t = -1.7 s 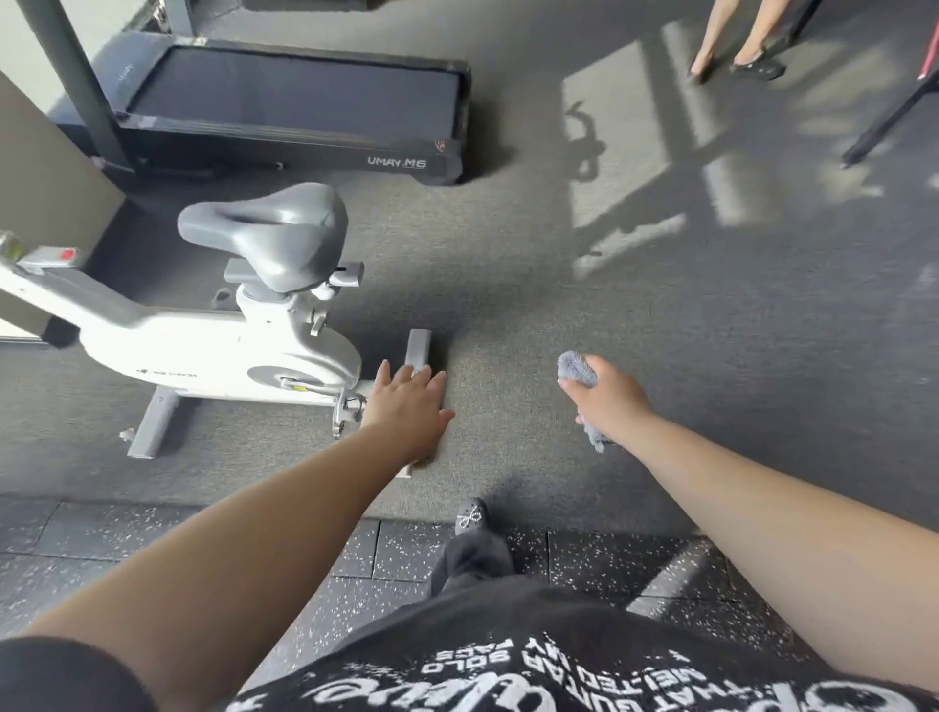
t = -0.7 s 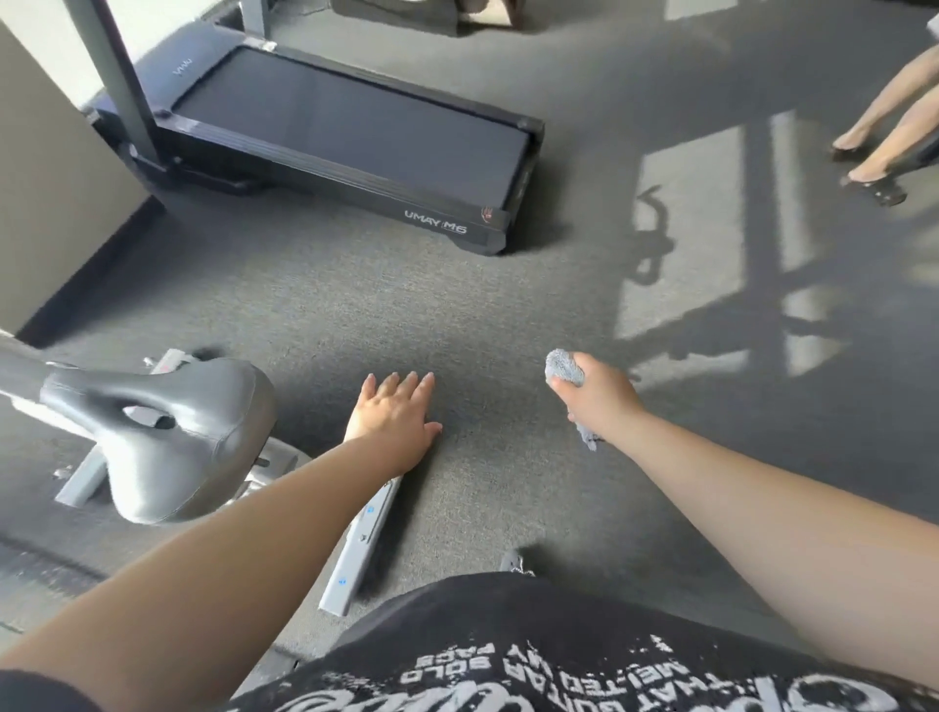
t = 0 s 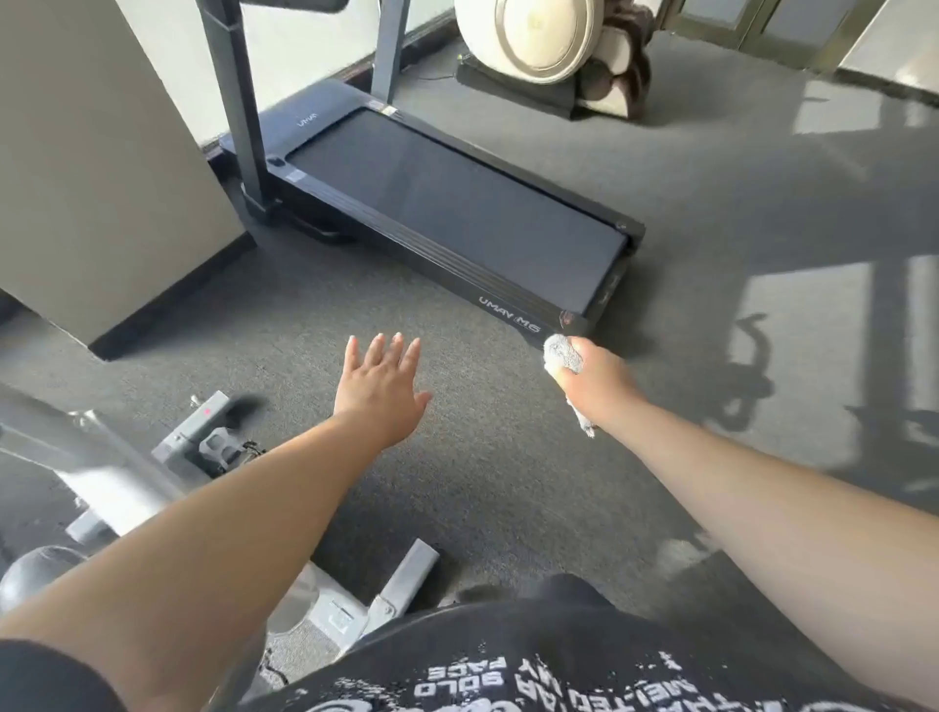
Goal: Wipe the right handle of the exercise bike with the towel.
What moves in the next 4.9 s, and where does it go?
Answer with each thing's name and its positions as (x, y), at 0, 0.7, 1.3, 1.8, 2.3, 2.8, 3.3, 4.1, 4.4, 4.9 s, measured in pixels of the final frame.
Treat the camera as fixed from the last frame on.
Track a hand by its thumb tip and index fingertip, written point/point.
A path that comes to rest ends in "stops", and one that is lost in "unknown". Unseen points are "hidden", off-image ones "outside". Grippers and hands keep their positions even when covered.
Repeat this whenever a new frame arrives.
small gray towel: (563, 364) (444, 172) (248, 151) (150, 94) outside outside outside outside outside outside
left hand: (431, 384)/(415, 330) (377, 239)/(344, 200) (202, 222)/(150, 196) (107, 167)/(56, 141) outside outside outside outside outside outside
right hand: (550, 360)/(557, 351) (436, 169)/(432, 167) (233, 149)/(233, 144) (127, 84)/(133, 87) outside outside outside outside outside outside

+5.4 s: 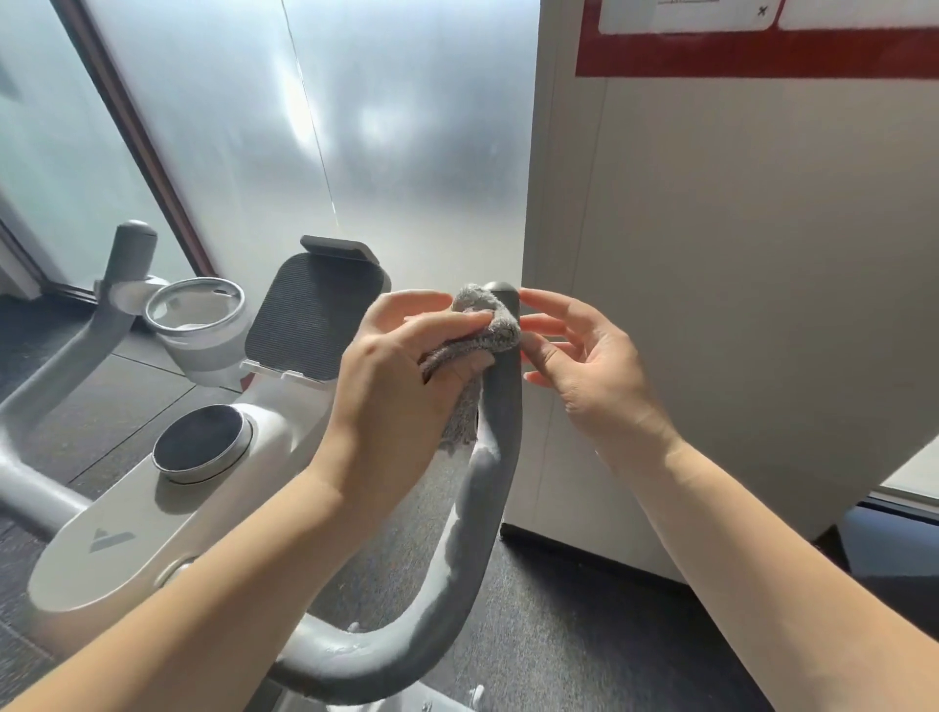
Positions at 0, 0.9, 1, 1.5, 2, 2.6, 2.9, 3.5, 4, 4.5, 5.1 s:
small gray towel: (474, 346) (470, 363) (466, 401) (475, 409) (478, 433) (441, 518) (434, 543) (362, 659) (227, 646) (193, 630) (160, 612)
left hand: (484, 356)/(487, 310) (497, 353)/(481, 317) (489, 401)/(480, 366) (500, 405)/(498, 380) (505, 433)/(506, 406) (483, 522)/(486, 494) (486, 530)/(509, 506) (375, 698)/(412, 662) (239, 656)/(265, 643) (206, 645)/(228, 625) (219, 602)/(230, 607)
right hand: (517, 330)/(517, 290) (511, 351)/(518, 296) (513, 354)/(520, 297) (510, 356)/(517, 300) (493, 378)/(517, 296) (498, 391)/(528, 307) (506, 415)/(522, 334) (469, 501)/(515, 424) (440, 542)/(489, 465) (434, 541)/(486, 469) (430, 545)/(483, 471)

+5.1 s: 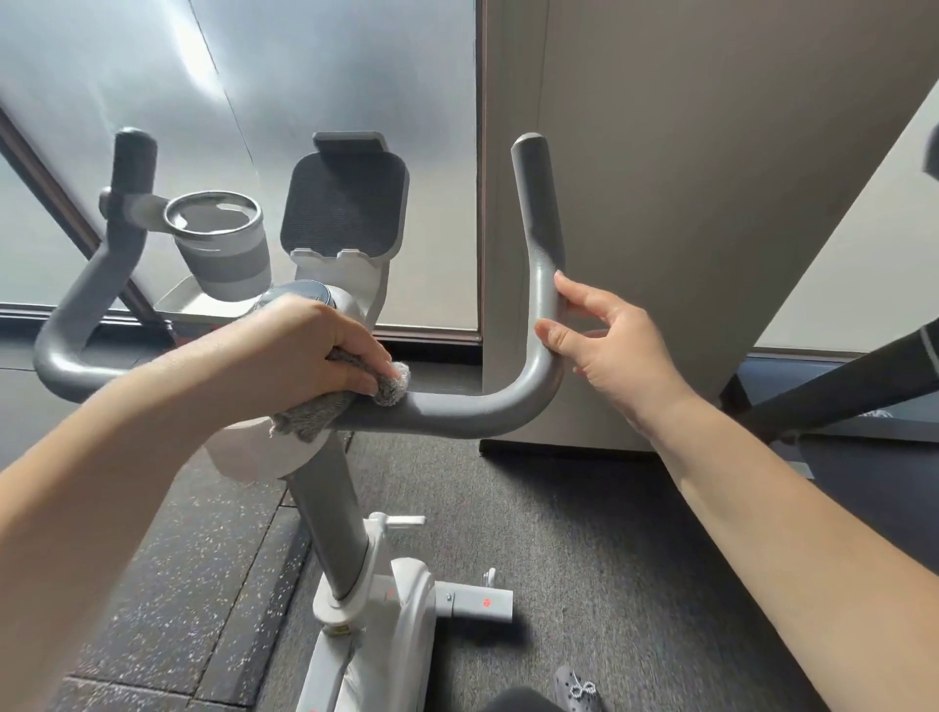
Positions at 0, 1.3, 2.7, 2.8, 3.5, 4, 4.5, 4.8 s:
small gray towel: (349, 393) (498, 371) (536, 226) (578, 200) (582, 198) (548, 185) (562, 202) (574, 247)
left hand: (385, 387)/(409, 373) (535, 330)/(519, 335) (539, 175)/(540, 178) (568, 146)/(581, 150) (528, 153)/(540, 175) (541, 173)/(542, 175) (548, 188)/(550, 183) (553, 211)/(557, 215)
right hand: (532, 320)/(552, 270) (567, 269)/(568, 253) (575, 224)/(570, 214) (592, 195)/(567, 199) (591, 195)/(580, 173) (547, 165)/(529, 152) (568, 149)/(541, 166) (564, 205)/(562, 219)

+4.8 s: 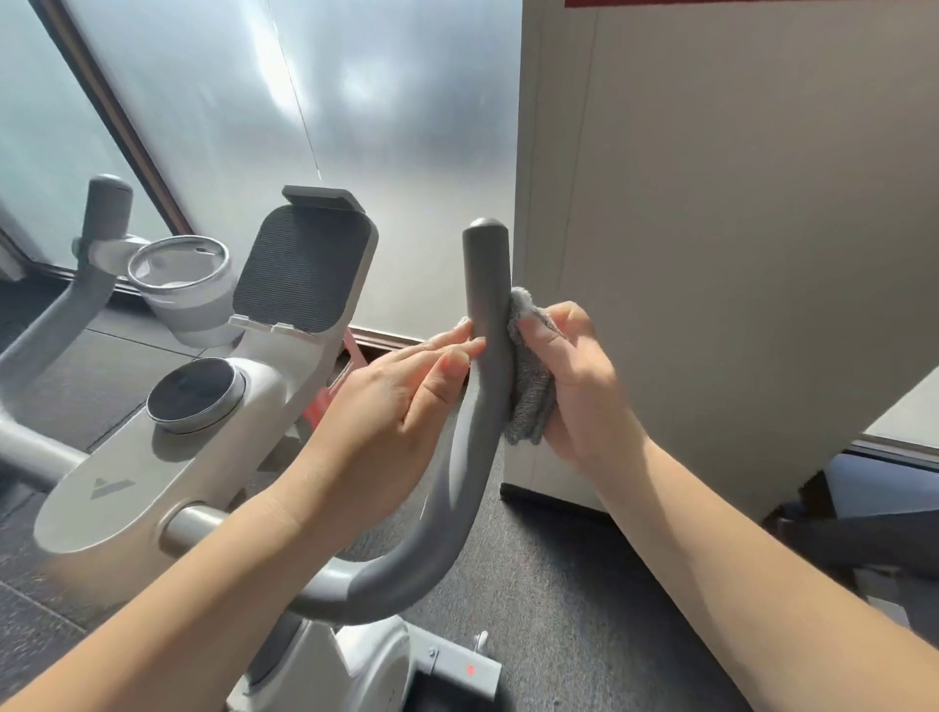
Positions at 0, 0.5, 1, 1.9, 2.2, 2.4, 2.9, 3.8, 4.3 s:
small gray towel: (528, 367) (515, 393) (502, 419) (408, 619) (472, 573) (392, 641) (274, 692) (243, 663) (197, 619)
left hand: (456, 350)/(494, 335) (398, 397)/(449, 370) (316, 487)/(367, 474) (227, 584)/(285, 520) (218, 598)/(267, 517) (171, 607)/(224, 520) (161, 612)/(218, 512) (132, 629)/(207, 518) (127, 605)/(184, 525)
right hand: (518, 315)/(521, 327) (502, 281)/(485, 327) (516, 298)/(482, 322) (471, 520)/(437, 523) (510, 472)/(499, 468) (429, 556)/(425, 534) (297, 641)/(342, 596) (255, 626)/(296, 596) (201, 576)/(241, 561)

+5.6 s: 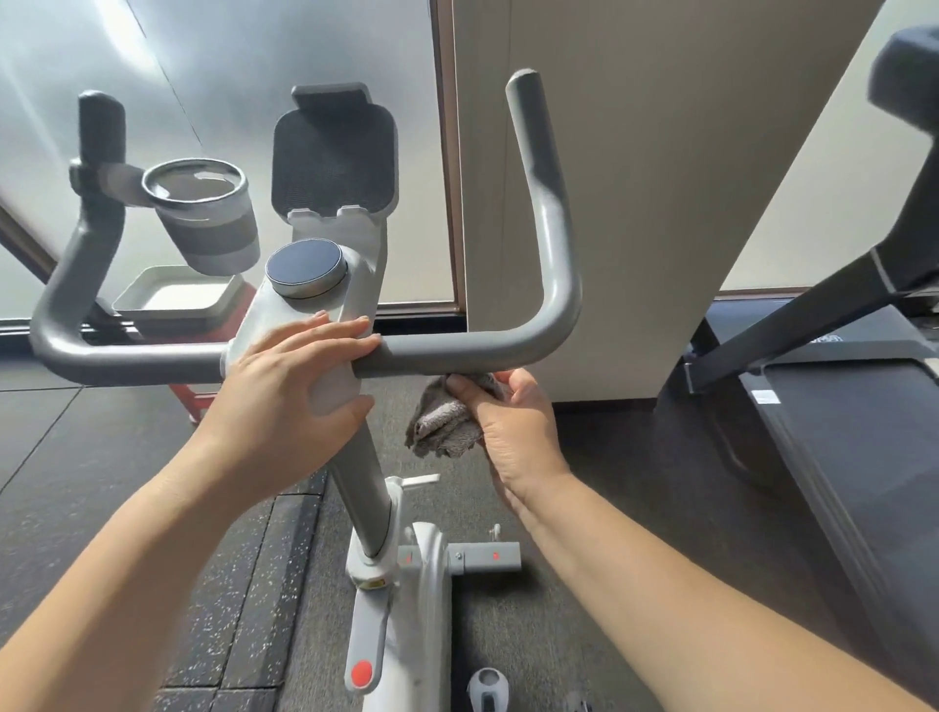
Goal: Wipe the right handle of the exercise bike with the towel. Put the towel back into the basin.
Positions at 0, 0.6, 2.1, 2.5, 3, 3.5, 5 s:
small gray towel: (448, 415) (554, 363) (551, 364) (546, 417) (647, 491) (803, 625) hidden
left hand: (370, 398)/(379, 337) (375, 389)/(385, 339) (379, 375)/(381, 338) (372, 380)/(373, 337) (509, 556)/(489, 495) outside/(598, 642) unknown
right hand: (447, 385)/(461, 366) (559, 344)/(557, 308) (557, 343)/(559, 310) (555, 390)/(551, 358) (653, 443)/(629, 440) (825, 636)/(776, 574) unknown

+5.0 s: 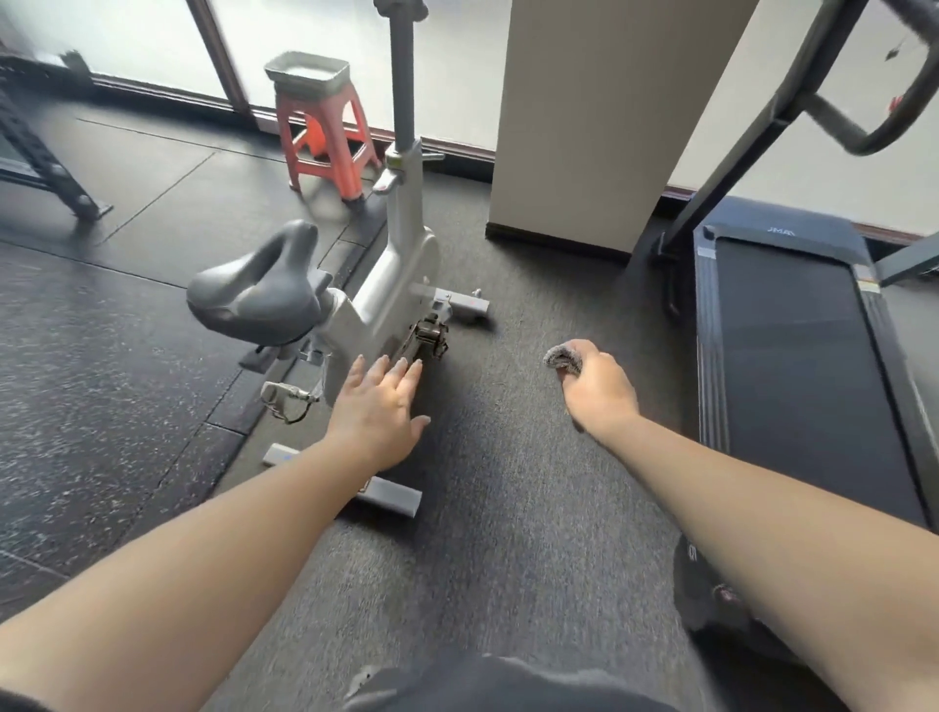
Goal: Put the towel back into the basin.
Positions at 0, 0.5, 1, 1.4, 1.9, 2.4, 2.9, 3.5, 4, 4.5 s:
small gray towel: (562, 360) (327, 484) (78, 547) outside outside outside outside (84, 85) (130, 26) outside
left hand: (429, 409)/(417, 351) (148, 583)/(137, 502) outside outside outside outside outside outside (56, 43)/(58, 13) outside
right hand: (563, 367)/(554, 356) (322, 493)/(328, 465) (71, 552)/(83, 522) outside outside outside outside (83, 78)/(82, 75) (131, 21)/(128, 17) outside

